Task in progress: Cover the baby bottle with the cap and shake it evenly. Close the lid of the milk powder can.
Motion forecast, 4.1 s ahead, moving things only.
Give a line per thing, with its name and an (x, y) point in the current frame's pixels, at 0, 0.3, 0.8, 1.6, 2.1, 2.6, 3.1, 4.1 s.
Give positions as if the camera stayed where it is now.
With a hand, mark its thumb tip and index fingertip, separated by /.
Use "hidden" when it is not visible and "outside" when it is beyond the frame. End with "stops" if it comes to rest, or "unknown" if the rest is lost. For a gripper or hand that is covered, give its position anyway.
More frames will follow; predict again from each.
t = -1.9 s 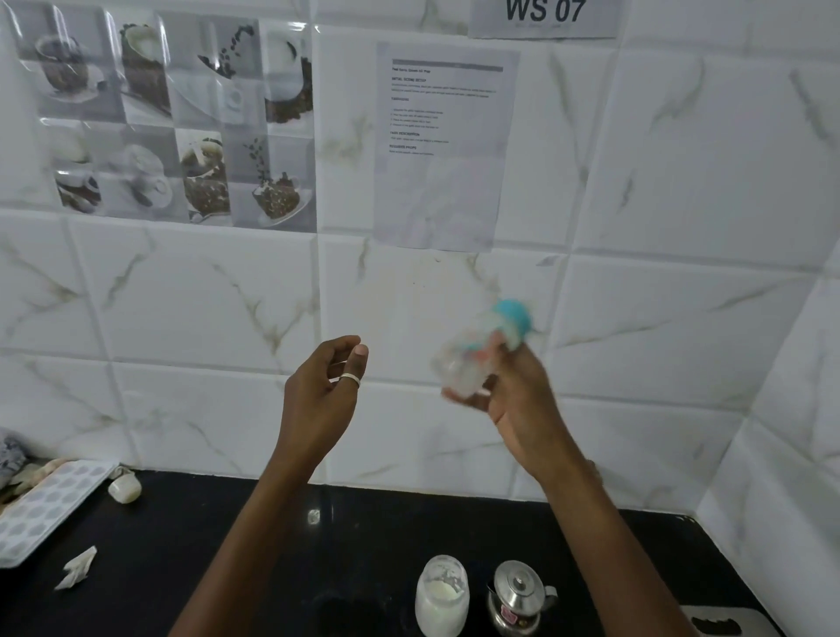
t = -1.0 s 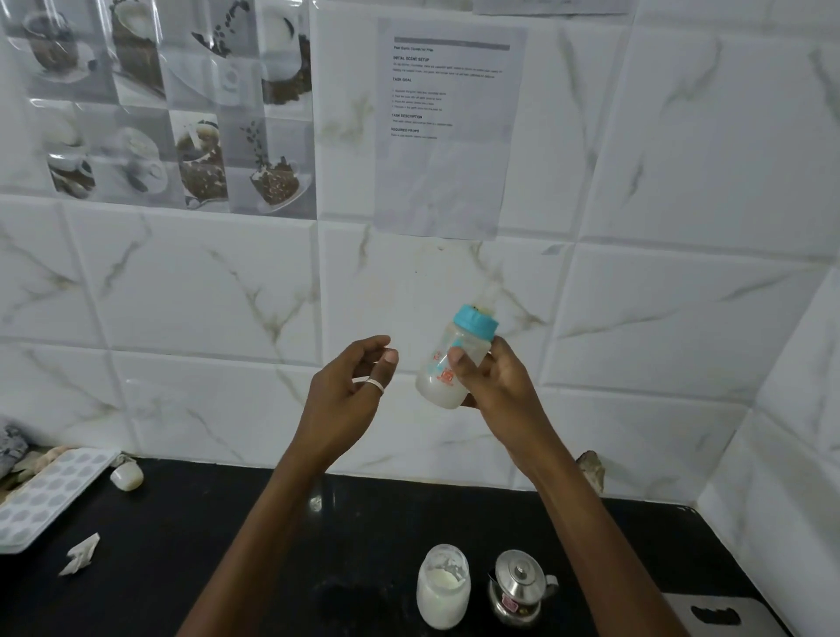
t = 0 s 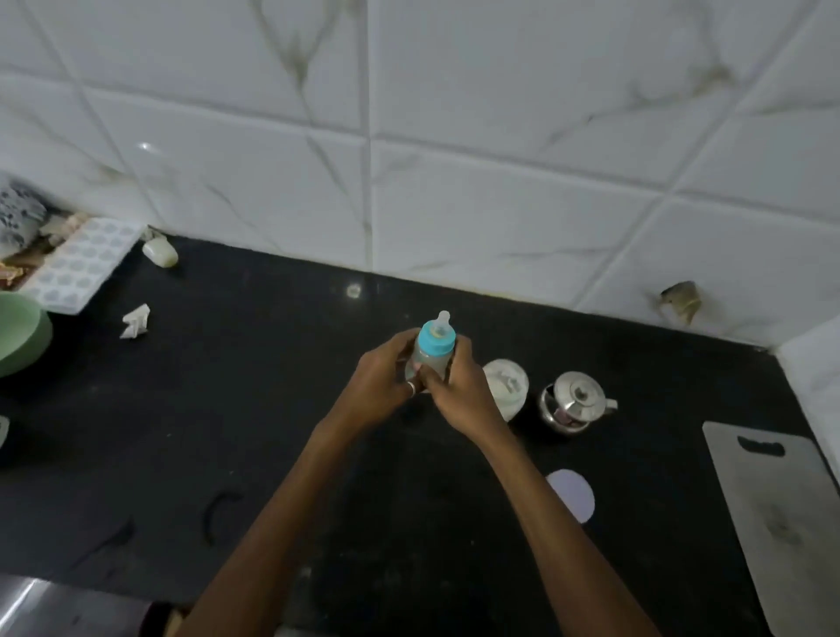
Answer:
baby bottle with teal collar: (433, 352) (422, 373) (421, 381) stops
round lavender lid: (571, 495) (571, 495) (571, 495) (571, 495) (571, 495) (562, 495) (555, 429) (498, 383)
left hand: (416, 386)/(424, 331) (411, 399)/(415, 353) (406, 407)/(412, 361) (520, 523)/(496, 456) (517, 545)/(489, 477) (511, 539)/(482, 473) (508, 473)/(474, 415) (506, 418)/(493, 370)
right hand: (422, 368)/(441, 334) (409, 392)/(428, 357) (409, 402)/(430, 365) (539, 503)/(557, 465) (547, 522)/(560, 469) (549, 518)/(553, 478) (543, 451)/(559, 399) (513, 401)/(481, 359)

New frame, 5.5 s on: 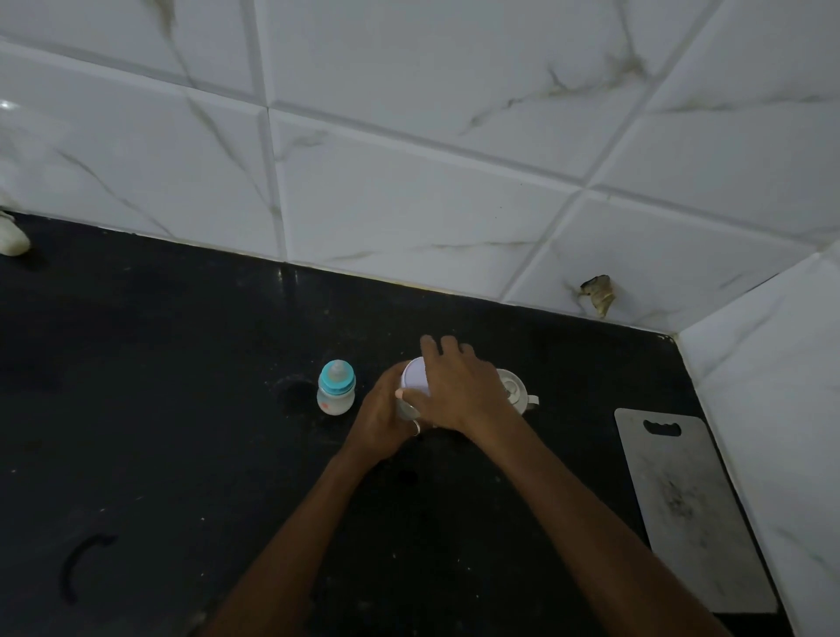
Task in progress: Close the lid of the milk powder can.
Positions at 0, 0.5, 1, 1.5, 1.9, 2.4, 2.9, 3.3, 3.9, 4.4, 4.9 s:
left hand: (428, 418)/(416, 365) (422, 420)/(416, 386) (422, 415)/(417, 362) (431, 422)/(412, 380) (420, 422)/(412, 367) (428, 417)/(416, 366) (431, 419)/(416, 366) (423, 417)/(411, 367) (427, 423)/(412, 366) (417, 416)/(406, 372) (422, 424)/(406, 374)
right hand: (401, 390)/(423, 334) (445, 403)/(401, 363) (400, 383)/(437, 359) (445, 403)/(396, 365) (409, 398)/(414, 355) (405, 401)/(415, 339) (428, 403)/(403, 360) (399, 397)/(424, 342) (427, 402)/(410, 356) (409, 407)/(406, 346) (415, 404)/(406, 357)

